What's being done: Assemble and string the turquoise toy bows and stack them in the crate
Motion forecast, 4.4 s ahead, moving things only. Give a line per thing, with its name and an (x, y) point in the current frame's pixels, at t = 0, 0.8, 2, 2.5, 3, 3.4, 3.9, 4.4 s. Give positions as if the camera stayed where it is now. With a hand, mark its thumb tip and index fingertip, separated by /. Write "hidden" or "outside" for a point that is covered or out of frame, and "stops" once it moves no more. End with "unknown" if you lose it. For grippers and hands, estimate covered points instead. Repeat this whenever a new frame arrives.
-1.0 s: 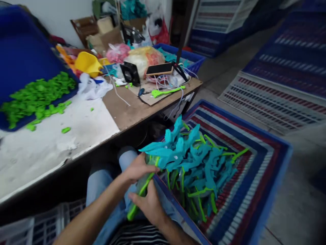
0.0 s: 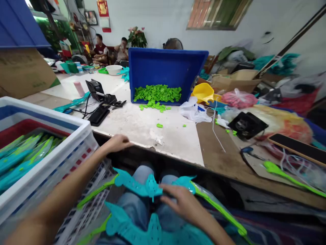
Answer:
turquoise toy bow: hidden hidden (154, 185) (152, 188) (152, 188) (152, 189) (151, 192) (155, 192)
handful of green plastic caps: hidden (159, 100) (154, 123) stops
green plastic cap: hidden hidden (175, 146) (177, 149) (172, 160) (156, 190) (154, 190) (155, 192)
left hand: (134, 143)/(129, 145) (154, 95)/(148, 92) (155, 190)/(156, 170) (147, 238)/(155, 202) outside/(140, 240) (150, 180)/(151, 182) (155, 183)/(157, 185) (158, 187)/(156, 185)

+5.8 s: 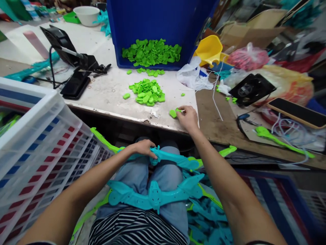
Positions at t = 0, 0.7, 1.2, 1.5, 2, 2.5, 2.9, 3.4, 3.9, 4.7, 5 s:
turquoise toy bow: (155, 196) (155, 196) (155, 196) (155, 196) (155, 196) (155, 197) (156, 191) (155, 188) (155, 189) (157, 189) (156, 186)
green plastic cap: (179, 111) (161, 151) (157, 162) (157, 161) (154, 165) hidden hidden hidden hidden hidden hidden
green plastic cap: (173, 114) (173, 114) (173, 114) (173, 114) (173, 114) (179, 116) (179, 127) (158, 188) (159, 188) (158, 192) (156, 190)
left hand: (156, 159)/(154, 153) (160, 152)/(155, 154) (161, 156)/(155, 156) (160, 158)/(155, 154) (158, 163)/(156, 157) (153, 172)/(155, 165) (156, 188)/(149, 189) (160, 184)/(152, 183) (162, 185)/(151, 183) (160, 185)/(153, 182) (159, 184)/(154, 178)
right hand: (178, 112)/(175, 110) (162, 151)/(160, 145) (157, 162)/(157, 158) (155, 161)/(159, 147) (178, 120)/(176, 116) (177, 109)/(178, 112) (175, 128)/(173, 123) (159, 194)/(153, 189) (159, 193)/(156, 188) (155, 189)/(158, 175) (156, 186)/(154, 171)

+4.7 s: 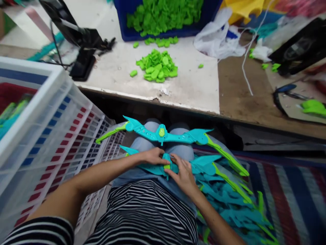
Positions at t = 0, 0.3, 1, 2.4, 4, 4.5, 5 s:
turquoise toy bow: (167, 166) (166, 164) (171, 174) (164, 171) (154, 158) (147, 156) (146, 157)
green plastic cap: (133, 73) (133, 73) (131, 76) (165, 171) (156, 156) (149, 154) (149, 155)
white bowstring: (243, 66) (243, 66) (243, 66) (243, 66) (258, 84) (276, 139) (250, 139)
left hand: (170, 163)/(162, 160) (168, 162)/(164, 157) (168, 175)/(170, 166) (167, 175)/(161, 167) (184, 182)/(189, 178) (215, 194)/(217, 192) (231, 203)/(232, 204)
right hand: (165, 166)/(168, 153) (166, 164)/(164, 151) (131, 76)/(132, 78) (162, 174)/(165, 163) (262, 124)/(262, 124) (258, 212)/(250, 209) (241, 205)/(236, 202)

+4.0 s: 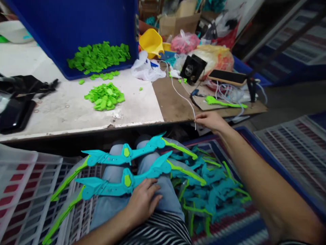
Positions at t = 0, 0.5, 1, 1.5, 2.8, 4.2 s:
turquoise toy bow: (127, 183) (116, 181) (114, 183) (118, 178) (156, 192) (135, 187)
green plastic cap: (127, 180) (121, 179) (119, 180) (121, 177) (153, 204) hidden
white bowstring: (179, 94) (202, 127) (192, 132) (168, 192) (92, 235) (95, 212)
left hand: (158, 194)/(162, 188) (189, 189)/(190, 187) (201, 190)/(202, 191) (131, 193)/(127, 201) (40, 210)/(52, 208) (43, 191)/(48, 184)
right hand: (190, 120)/(191, 120) (215, 189)/(211, 189) (206, 189)/(203, 188) (203, 191)/(215, 176) (118, 199)/(115, 186) (118, 202)/(115, 190)

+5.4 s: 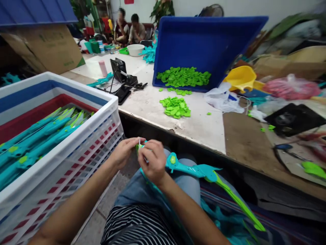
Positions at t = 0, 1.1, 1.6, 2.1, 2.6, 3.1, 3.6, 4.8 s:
turquoise toy bow: (173, 163) (173, 163) (173, 163) (173, 163) (173, 163) (174, 162) (174, 162) (167, 158)
turquoise toy bow: (166, 197) (170, 208) (169, 215) (176, 219) (175, 209) stops
green plastic cap: (173, 160) (173, 160) (173, 160) (173, 160) (173, 160) (173, 158) (173, 159) (167, 157)
green plastic cap: hidden hidden hidden (177, 215) (176, 204) stops
white bowstring: (140, 142) (172, 207) (155, 207) (131, 220) outside stops
white bowstring: hidden hidden hidden hidden hidden (234, 112) (248, 138) (286, 185)
left hand: (141, 141)/(144, 143) (141, 144)/(140, 146) (133, 157)/(133, 159) (104, 186)/(103, 185) (106, 167)/(101, 168) (189, 168)/(187, 172) (242, 176)/(233, 181) (251, 234)/(248, 237)
right hand: (145, 147)/(141, 149) (141, 144)/(136, 145) (135, 155)/(134, 159) (156, 136)/(154, 138) (187, 119)/(189, 115) (215, 123)/(212, 123) (237, 177)/(229, 177) outside

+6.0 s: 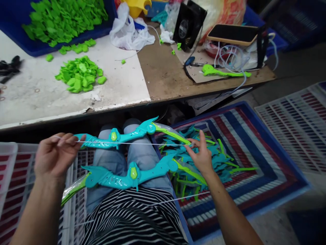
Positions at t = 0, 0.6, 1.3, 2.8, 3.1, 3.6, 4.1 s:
turquoise toy bow: (115, 138) (121, 138) (133, 136) (111, 149) (125, 149) (119, 145) (113, 149)
green plastic cap: (114, 136) (124, 134) hidden hidden hidden hidden hidden
white bowstring: (132, 143) (107, 170) (84, 167) (81, 168) (93, 158) (104, 159) (99, 174)
left hand: (67, 134)/(60, 145) (60, 171)/(70, 162) (21, 156)/(39, 155) (20, 155)/(35, 149) (34, 153)/(41, 152) (9, 153)/(28, 149) outside/(13, 158)
right hand: (184, 145)/(199, 129) (154, 135)/(157, 127) (110, 142)/(105, 137) (24, 147)/(30, 148) (27, 139)/(34, 141) (16, 159)/(16, 163) (13, 154)/(16, 157)

